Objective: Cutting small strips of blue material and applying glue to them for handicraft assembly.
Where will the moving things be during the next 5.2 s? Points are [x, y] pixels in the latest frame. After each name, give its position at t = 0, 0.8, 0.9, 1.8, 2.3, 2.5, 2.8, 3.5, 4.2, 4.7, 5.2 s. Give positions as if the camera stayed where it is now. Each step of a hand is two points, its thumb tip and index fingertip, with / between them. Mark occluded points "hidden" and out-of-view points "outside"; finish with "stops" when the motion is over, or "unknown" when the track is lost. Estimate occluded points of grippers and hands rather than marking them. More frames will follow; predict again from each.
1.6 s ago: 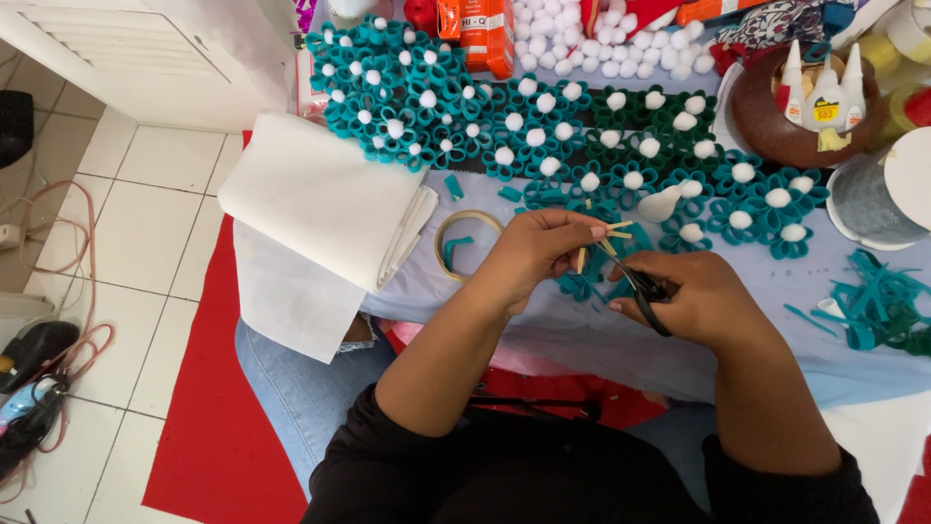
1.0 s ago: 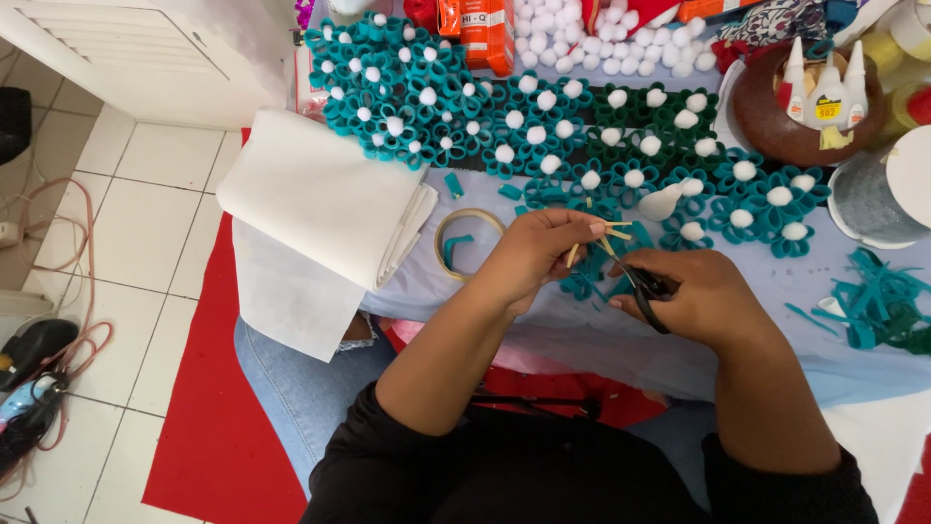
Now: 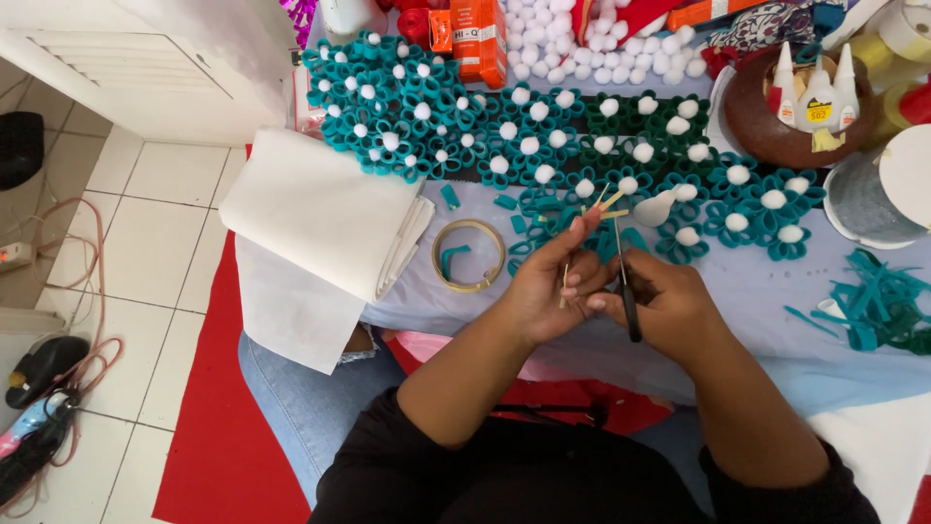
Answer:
black-handled scissors: [624, 282] [621, 279] [621, 279] [626, 272] [601, 281] [597, 282] [602, 279] [599, 284] [641, 274] stops
bunch of thin cream tape strips: [607, 207] [607, 208] [607, 208] [568, 157] [554, 148] [554, 149] [557, 152] [566, 157] [600, 204] [613, 212] [615, 213]
left hand: [573, 219]/[596, 209] [575, 222]/[595, 213] [575, 222]/[596, 212] [559, 205]/[554, 168] [570, 220]/[548, 155] [570, 223]/[547, 156] [572, 226]/[551, 158] [579, 234]/[562, 165] [571, 212]/[589, 200] [585, 218]/[603, 207] [587, 219]/[605, 210]
right hand: [592, 301]/[607, 284] [587, 293]/[606, 287] [587, 293]/[604, 286] [602, 291]/[614, 266] [585, 306]/[599, 280] [583, 306]/[599, 280] [587, 304]/[603, 281] [581, 306]/[600, 284] [611, 292]/[617, 273] stops

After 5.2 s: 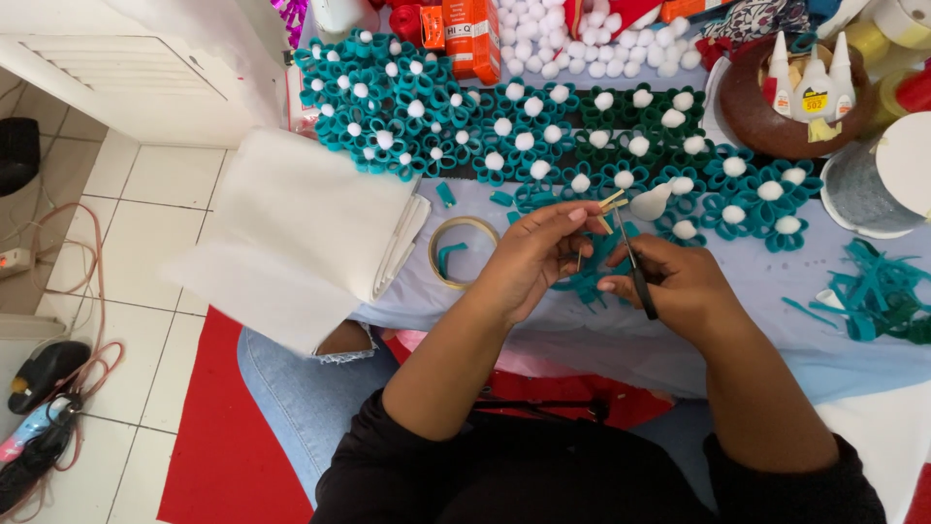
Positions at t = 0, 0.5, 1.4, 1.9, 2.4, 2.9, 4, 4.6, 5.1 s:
black-handled scissors: [634, 266] [636, 269] [635, 264] [616, 268] [603, 271] [602, 277] [629, 267] [634, 260] [619, 267]
bunch of thin cream tape strips: [608, 207] [606, 206] [605, 205] [584, 203] [581, 216] [579, 216] [600, 217] stops
left hand: [579, 213]/[598, 204] [577, 211]/[595, 203] [578, 212]/[597, 201] [574, 212]/[566, 165] [575, 225]/[566, 172] [572, 222]/[560, 171] [587, 222]/[595, 213] [584, 218]/[592, 211] [573, 210]/[587, 219]
right hand: [603, 283]/[609, 266] [606, 282]/[613, 265] [605, 281]/[610, 264] [594, 286]/[604, 271] [591, 293]/[607, 278] [590, 306]/[598, 283] [605, 283]/[607, 268] [606, 275]/[614, 258] [598, 285]/[611, 268]

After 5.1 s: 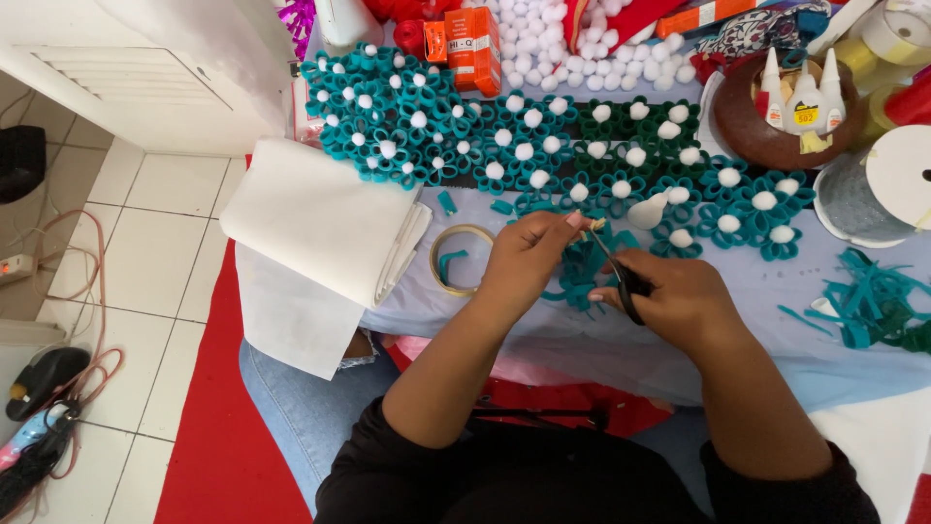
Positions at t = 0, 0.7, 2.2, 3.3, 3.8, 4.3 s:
black-handled scissors: [618, 272] [621, 278] [633, 285] [619, 309] [649, 264] [632, 310]
bunch of thin cream tape strips: [594, 224] [596, 229] [594, 226] [565, 202] [561, 173] [573, 182]
left hand: [574, 216]/[587, 225] [583, 220]/[591, 218] [593, 240]/[599, 238] [547, 218]/[563, 205] [550, 214]/[557, 178] [560, 227]/[573, 185]
right hand: [598, 290]/[611, 273] [601, 311]/[601, 292] [655, 305]/[611, 320] [617, 355]/[595, 336] [613, 281]/[618, 258] [608, 333]/[606, 294]

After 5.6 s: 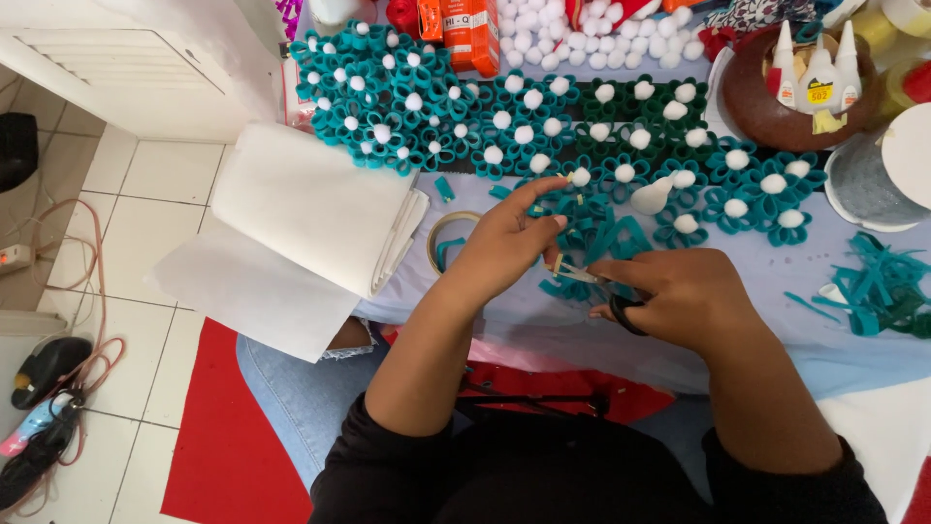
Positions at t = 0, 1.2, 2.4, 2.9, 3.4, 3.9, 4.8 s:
black-handled scissors: [605, 290] [633, 279] [701, 228] [639, 274] [631, 276] [628, 272] [618, 274]
bunch of thin cream tape strips: [572, 178] [591, 198] [598, 172] [559, 146] [569, 151] [571, 152] [580, 166]
left hand: [558, 221]/[566, 184] [584, 246]/[592, 206] [597, 242]/[595, 179] [571, 223]/[553, 151] [580, 227]/[566, 156] [580, 228]/[568, 161] [573, 222]/[577, 169]
right hand: [599, 308]/[595, 263] [590, 287]/[597, 254] [646, 236]/[670, 217] [616, 304]/[619, 287] [604, 298]/[609, 280] [604, 292]/[609, 276] [602, 298]/[612, 287]

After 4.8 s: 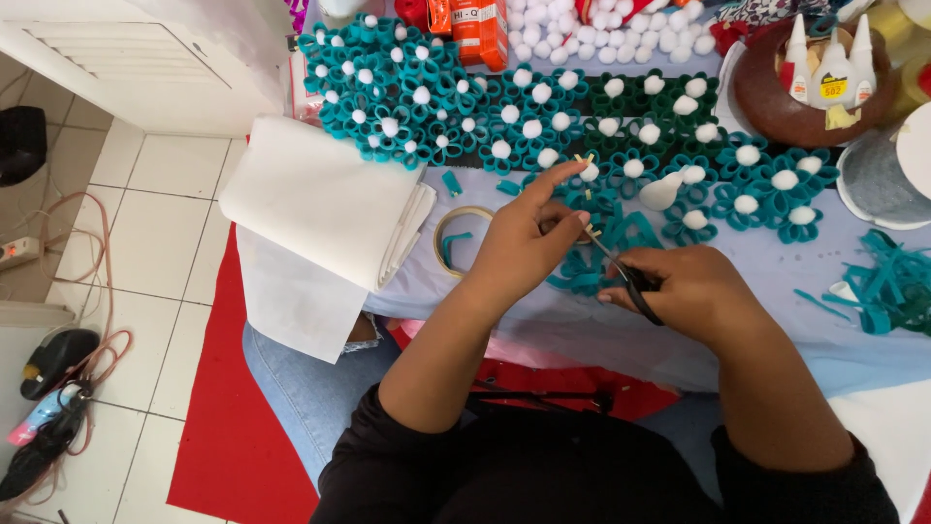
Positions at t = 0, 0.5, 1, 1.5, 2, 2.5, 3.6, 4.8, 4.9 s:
black-handled scissors: [623, 271] [640, 279] [638, 299] [651, 254] [629, 261] [622, 261] [620, 257] [630, 267] [630, 267]
bunch of thin cream tape strips: [585, 162] [601, 161] [573, 137] [569, 150] [578, 146] [586, 155] [584, 161] [577, 171] [573, 170]
left hand: [578, 218]/[582, 165] [586, 230]/[597, 168] [581, 213]/[570, 144] [568, 209]/[526, 133] [585, 244]/[533, 143] [595, 255]/[544, 153] [594, 253]/[544, 156] [569, 210]/[542, 137] [569, 212]/[538, 138]
right hand: [606, 294]/[617, 283] [644, 311]/[629, 316] [638, 335]/[624, 331] [620, 271]/[624, 254] [596, 275]/[607, 256] [600, 264]/[600, 255] [586, 262]/[595, 259] [607, 293]/[603, 279] [613, 300]/[602, 289]

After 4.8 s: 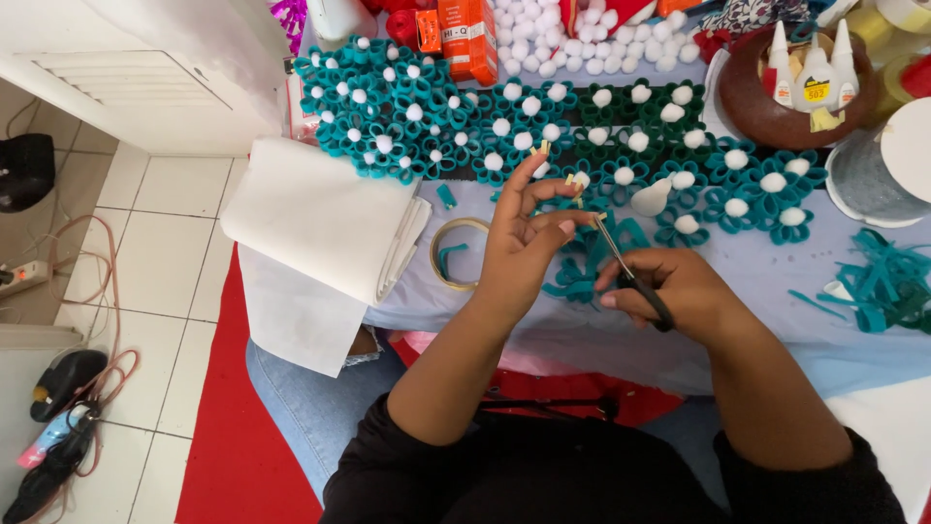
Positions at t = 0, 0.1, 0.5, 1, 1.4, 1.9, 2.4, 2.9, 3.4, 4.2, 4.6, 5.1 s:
black-handled scissors: [630, 275] [629, 275] [637, 282] [738, 275] [719, 281] [699, 294] [699, 286] [700, 277] stops
bunch of thin cream tape strips: [573, 182] [570, 181] [569, 178] [525, 179] [509, 198] [508, 194] [511, 195] [531, 195] [526, 197] [495, 191] stops
teal felt flower with white pompom: [685, 227] [685, 227] [685, 227] [685, 227] [685, 227] [685, 227] [658, 249] [679, 240] stops
small teal felt strip: hidden hidden hidden hidden hidden hidden hidden [612, 239] [615, 242] [544, 276] [548, 266] [550, 266]
left hand: [567, 220]/[539, 150] [567, 222]/[534, 152] [566, 220]/[539, 148] [513, 221]/[517, 173] [483, 225]/[499, 189] [480, 225]/[499, 184] [485, 221]/[503, 187] [508, 224]/[523, 192] [525, 241]/[521, 196] [538, 247]/[499, 192] [541, 252]/[506, 198] [541, 252]/[507, 195]
right hand: [608, 301]/[603, 287] [614, 308]/[603, 298] [662, 320]/[622, 322] [729, 315]/[749, 255] [726, 329]/[735, 251] [710, 306]/[731, 285] [670, 245]/[677, 234] [599, 240]/[600, 212] [605, 244]/[606, 233] [557, 273]/[565, 250] [564, 262]/[572, 240] [569, 254]/[566, 248]

